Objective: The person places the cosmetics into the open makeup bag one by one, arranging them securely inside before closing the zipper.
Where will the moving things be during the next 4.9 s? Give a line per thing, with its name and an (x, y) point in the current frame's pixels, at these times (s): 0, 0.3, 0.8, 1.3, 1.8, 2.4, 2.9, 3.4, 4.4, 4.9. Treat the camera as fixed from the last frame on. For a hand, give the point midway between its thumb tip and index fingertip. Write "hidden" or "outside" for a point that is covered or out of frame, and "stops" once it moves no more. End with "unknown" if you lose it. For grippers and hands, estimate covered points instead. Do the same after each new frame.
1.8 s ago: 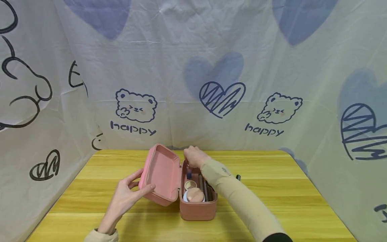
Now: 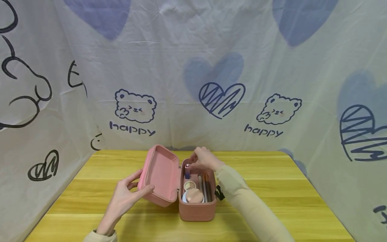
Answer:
black lipstick tube: (236, 182) (236, 182) (236, 182) (236, 182) (235, 184) (235, 184) (233, 182) (233, 178) (233, 164) (229, 155)
right hand: (188, 163) (191, 156) (213, 155) (230, 169) (233, 181) (231, 187) (232, 186) (233, 180) (235, 159) (230, 150)

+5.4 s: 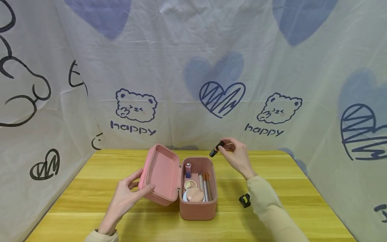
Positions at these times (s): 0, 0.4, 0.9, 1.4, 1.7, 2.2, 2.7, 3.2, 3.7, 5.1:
black lipstick tube: (216, 149) (208, 150) (201, 157) (197, 161) (196, 164) (195, 168) stops
right hand: (217, 143) (207, 144) (199, 150) (195, 153) (194, 156) (194, 159) (194, 159) (193, 160) (194, 159) (212, 172)

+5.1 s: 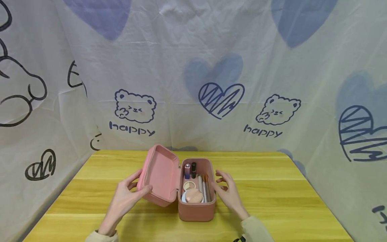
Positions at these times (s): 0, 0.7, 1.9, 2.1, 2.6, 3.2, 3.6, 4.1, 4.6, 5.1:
pink makeup case: (187, 189) (187, 188) (190, 186) (192, 185) (193, 184) (196, 185) stops
left hand: (149, 174) (150, 169) (168, 171) (172, 172) (177, 178) (182, 184) (182, 187) (186, 186) (183, 189) (179, 185)
right hand: (211, 173) (211, 182) (211, 182) (211, 181) (211, 181) (213, 181) (211, 186) (211, 184) (202, 186) (202, 186)

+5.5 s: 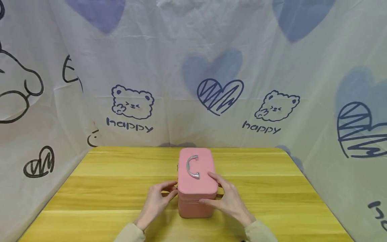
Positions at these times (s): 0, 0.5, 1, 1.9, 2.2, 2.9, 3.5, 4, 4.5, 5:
left hand: (177, 183) (175, 187) (176, 191) (187, 206) (194, 205) (196, 208) (186, 194) (184, 177) stops
right hand: (202, 182) (204, 183) (204, 183) (204, 183) (204, 183) (204, 183) (204, 184) (204, 184) (208, 183) (201, 207)

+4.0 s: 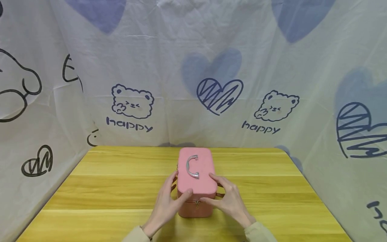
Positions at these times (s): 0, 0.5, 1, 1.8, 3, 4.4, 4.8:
left hand: (184, 176) (184, 175) (185, 175) (184, 175) (184, 175) (180, 173) (173, 170)
right hand: (203, 183) (207, 182) (200, 206) (198, 205) (197, 207) (213, 198) (201, 201)

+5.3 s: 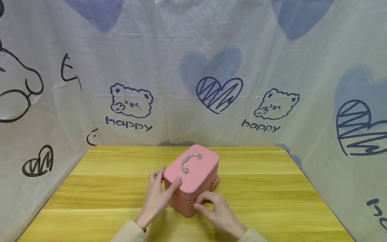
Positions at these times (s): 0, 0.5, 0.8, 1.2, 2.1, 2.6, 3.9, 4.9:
pink makeup case: (192, 179) (192, 179) (193, 180) (196, 180) (200, 183) (200, 183) (195, 179) (193, 180)
left hand: (172, 169) (172, 170) (172, 170) (172, 168) (173, 165) (173, 165) (176, 165) (172, 161)
right hand: (193, 202) (189, 202) (191, 202) (201, 196) (219, 192) (220, 190) (207, 196) (215, 198)

